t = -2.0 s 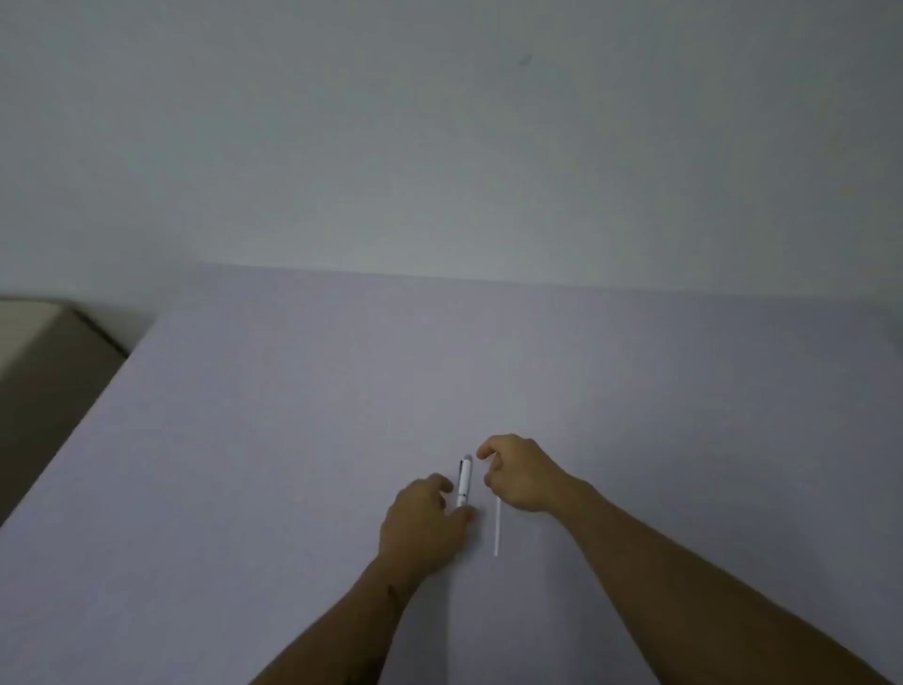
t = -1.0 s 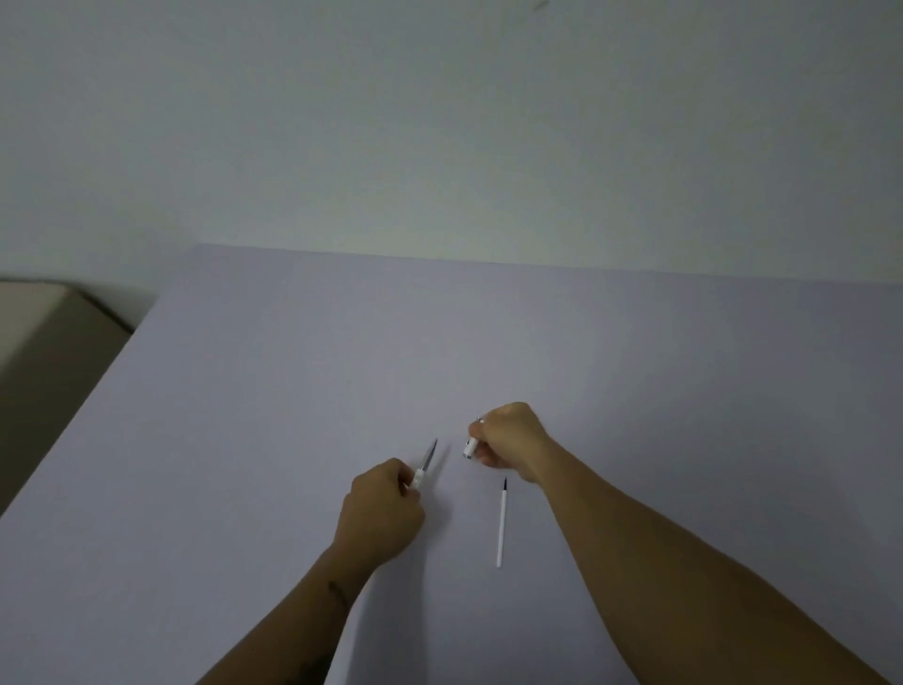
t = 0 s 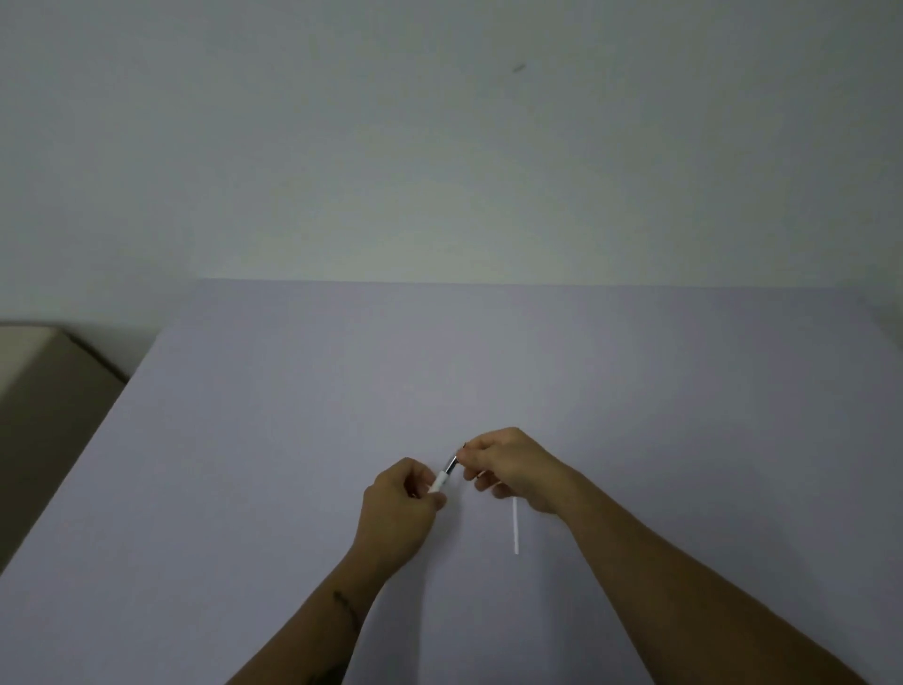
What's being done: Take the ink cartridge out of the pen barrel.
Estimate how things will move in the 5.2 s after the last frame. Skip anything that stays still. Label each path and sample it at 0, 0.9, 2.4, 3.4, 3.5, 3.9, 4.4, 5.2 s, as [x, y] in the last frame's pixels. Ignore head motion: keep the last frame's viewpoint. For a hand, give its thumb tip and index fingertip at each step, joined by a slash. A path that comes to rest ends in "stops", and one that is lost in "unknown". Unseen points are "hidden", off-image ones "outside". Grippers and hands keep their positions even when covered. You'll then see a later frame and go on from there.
white pen barrel: [433, 491] [426, 509] [420, 522] [414, 531] [413, 531] [412, 532] [408, 527] [443, 483]
silver pen tip section: [451, 463] [456, 453] [449, 464] [450, 473] [448, 473] [447, 476] [443, 473] [471, 439]
left hand: [438, 494]/[432, 492] [431, 498]/[436, 500] [427, 506]/[429, 506] [424, 516]/[426, 517] [423, 517]/[426, 517] [422, 518]/[423, 520] [418, 513]/[424, 518] [447, 470]/[460, 479]
right hand: [459, 454]/[458, 464] [455, 461]/[437, 462] [437, 472]/[431, 468] [441, 477]/[432, 479] [449, 482]/[429, 476] [444, 486]/[432, 474] [445, 486]/[423, 481] [476, 442]/[458, 438]

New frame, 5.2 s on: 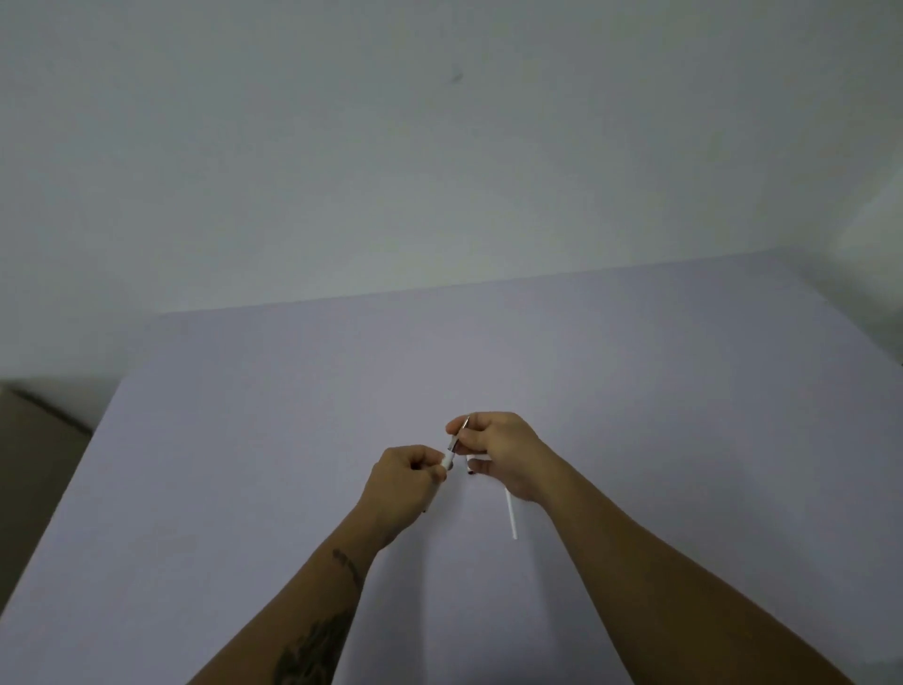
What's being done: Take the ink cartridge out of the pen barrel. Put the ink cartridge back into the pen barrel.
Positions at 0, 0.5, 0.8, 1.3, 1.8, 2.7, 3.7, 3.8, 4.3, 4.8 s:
white pen barrel: [437, 480] [467, 463] [459, 470] [445, 488] [466, 481] [466, 488] [452, 493] [454, 490] [457, 483] [442, 485]
silver pen tip section: [459, 435] [489, 409] [487, 392] [493, 441] stops
white ink cartridge: [511, 508] [511, 508] [511, 508] [511, 508] [511, 508] [511, 508] [484, 429] [480, 427] [465, 455] [448, 458]
clear cartridge with black ink: hidden [482, 426] [473, 427] [457, 446] [478, 450] [542, 482] hidden hidden hidden [530, 477]
left hand: [440, 467]/[453, 474] [466, 453]/[479, 459] [461, 458]/[469, 463] [448, 475]/[457, 478] [470, 469]/[473, 474] [464, 491]/[475, 490] [450, 502]/[462, 492] [453, 497]/[464, 486] [457, 490]/[464, 480] [443, 493]/[448, 485]
right hand: [464, 437]/[446, 435] [493, 405]/[484, 399] [493, 386]/[491, 374] [496, 435]/[497, 424] [481, 452]/[475, 454] [541, 468]/[545, 471] [497, 421]/[491, 434] [493, 418]/[487, 431] [469, 439]/[471, 454] [511, 436]/[507, 425]

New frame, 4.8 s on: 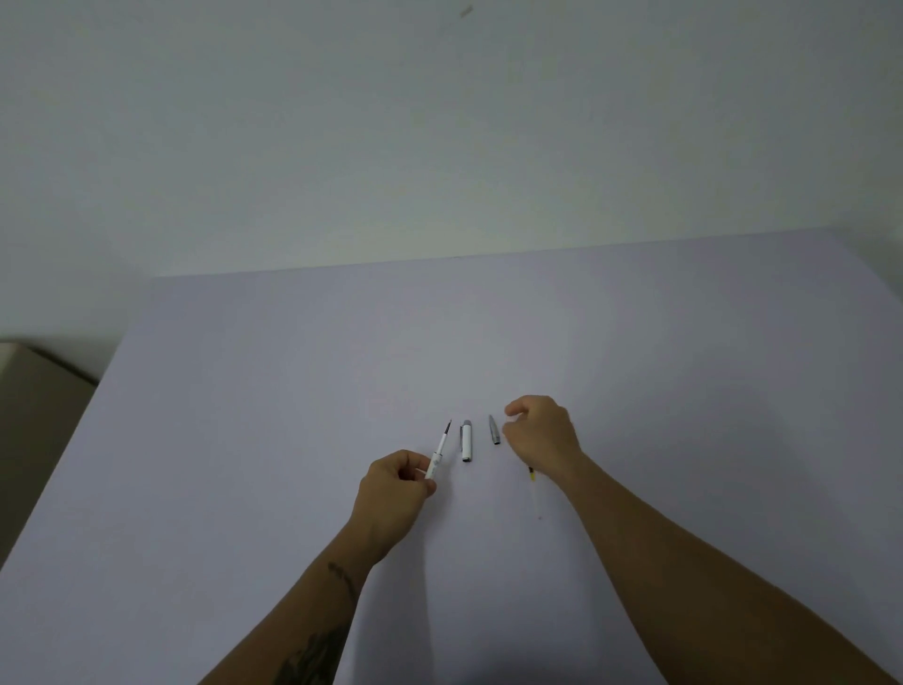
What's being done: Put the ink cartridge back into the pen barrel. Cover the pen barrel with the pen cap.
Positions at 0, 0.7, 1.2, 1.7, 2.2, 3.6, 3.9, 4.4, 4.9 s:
white pen barrel: [429, 476] [411, 482] [418, 481] [409, 474] [379, 500] [367, 522] [365, 513] [362, 522] [360, 538]
silver pen tip section: [494, 429] [457, 408] [440, 434] [438, 442] [409, 454] [395, 466] [394, 460] [391, 463] [395, 474]
white ink cartridge: [442, 443] [422, 451] [429, 456] hidden hidden hidden hidden hidden hidden
left hand: [429, 484]/[435, 477] [410, 488]/[418, 481] [417, 490]/[428, 481] [408, 473]/[424, 470] [375, 502]/[390, 502] [369, 516]/[377, 513] [367, 507]/[372, 502] [364, 513]/[369, 508] [364, 530]/[372, 533]
right hand: [508, 427]/[506, 414] [462, 404]/[452, 414] [446, 428]/[434, 432] [440, 442]/[429, 444] [400, 452]/[391, 454] [370, 467]/[383, 482] [381, 482]/[360, 474] [377, 484]/[357, 478] [385, 487]/[364, 480]

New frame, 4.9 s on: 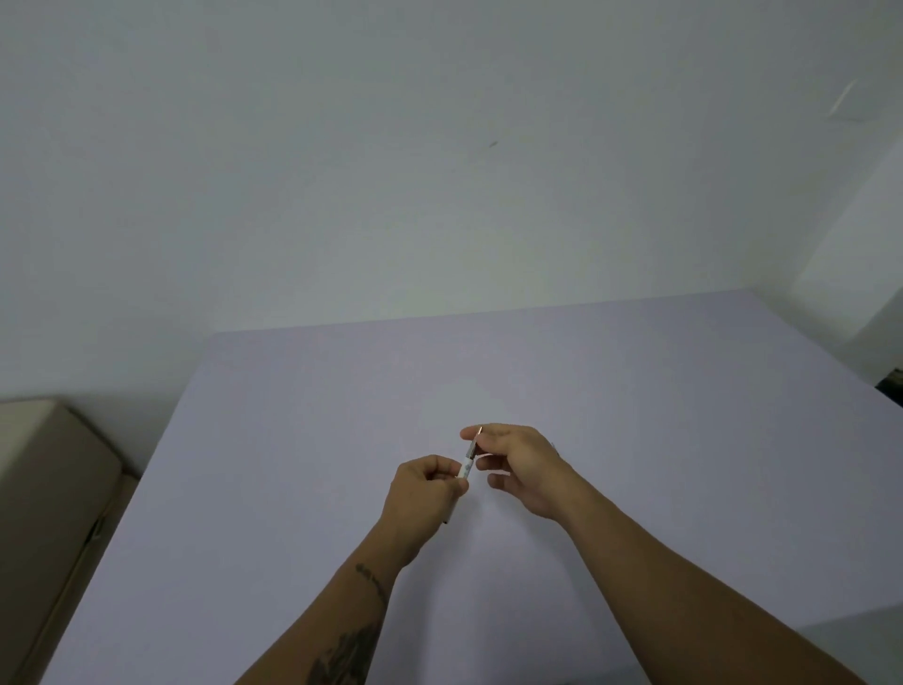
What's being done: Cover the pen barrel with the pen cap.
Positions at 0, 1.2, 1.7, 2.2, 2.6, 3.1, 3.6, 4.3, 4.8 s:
white pen barrel: [459, 486] [447, 487] [448, 481] [452, 470] [460, 463] [465, 450] [461, 469] [451, 485] [452, 483]
white pen cap: hidden hidden hidden hidden hidden hidden [490, 442] [495, 451] [486, 409]
silver pen tip section: [476, 442] [466, 444] [465, 440] [468, 430] [478, 433] [481, 423] [465, 443] [459, 458] [463, 454]
left hand: [461, 480]/[467, 481] [448, 480]/[455, 479] [450, 474]/[460, 475] [455, 462]/[462, 463] [462, 457]/[466, 453] [464, 447]/[473, 449] [460, 465]/[468, 469] [452, 488]/[459, 488] [454, 487]/[459, 484]
right hand: [479, 439]/[460, 438] [467, 447]/[452, 445] [464, 441]/[449, 441] [470, 427]/[452, 428] [466, 419]/[486, 435] [474, 423]/[484, 431] [496, 435]/[503, 429] [500, 459]/[501, 446] [489, 410]/[483, 403]

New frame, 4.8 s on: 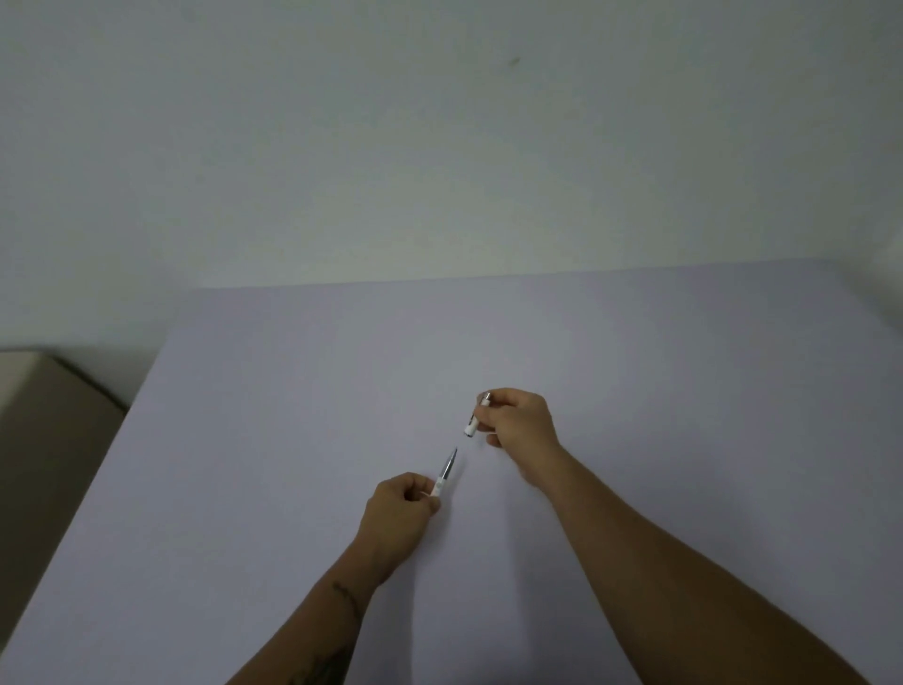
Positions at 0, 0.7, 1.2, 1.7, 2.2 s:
white pen barrel: [433, 497] [429, 487] [445, 476] [534, 505] [535, 503]
white pen cap: [478, 415] [453, 444] [466, 431] [520, 447] [523, 451]
left hand: [435, 502]/[441, 500] [431, 489]/[438, 487] [451, 484]/[443, 473] [470, 517]/[434, 454] [472, 519]/[432, 454]
right hand: [481, 416]/[475, 408] [455, 442]/[449, 439] [457, 456]/[455, 459] [523, 467]/[527, 466] [523, 463]/[535, 459]

